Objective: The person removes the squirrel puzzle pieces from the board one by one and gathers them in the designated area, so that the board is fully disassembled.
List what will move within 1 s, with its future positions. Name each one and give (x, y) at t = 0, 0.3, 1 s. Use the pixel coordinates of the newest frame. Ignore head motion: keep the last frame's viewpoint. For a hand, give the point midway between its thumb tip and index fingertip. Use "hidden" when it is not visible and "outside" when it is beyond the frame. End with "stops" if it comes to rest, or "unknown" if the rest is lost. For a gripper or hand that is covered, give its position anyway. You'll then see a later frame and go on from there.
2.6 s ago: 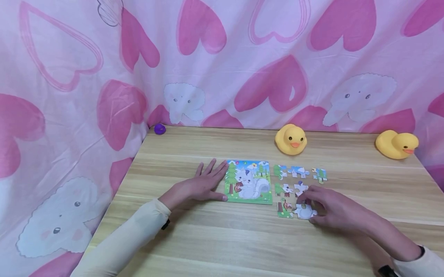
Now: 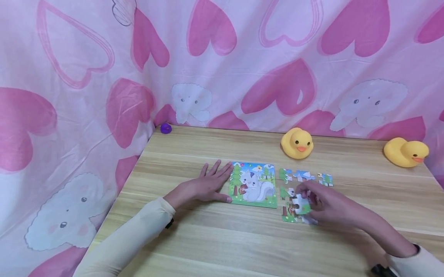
green and white corner puzzle piece: (301, 205) (328, 218) (336, 220)
right hand: (303, 207) (327, 219) (336, 222)

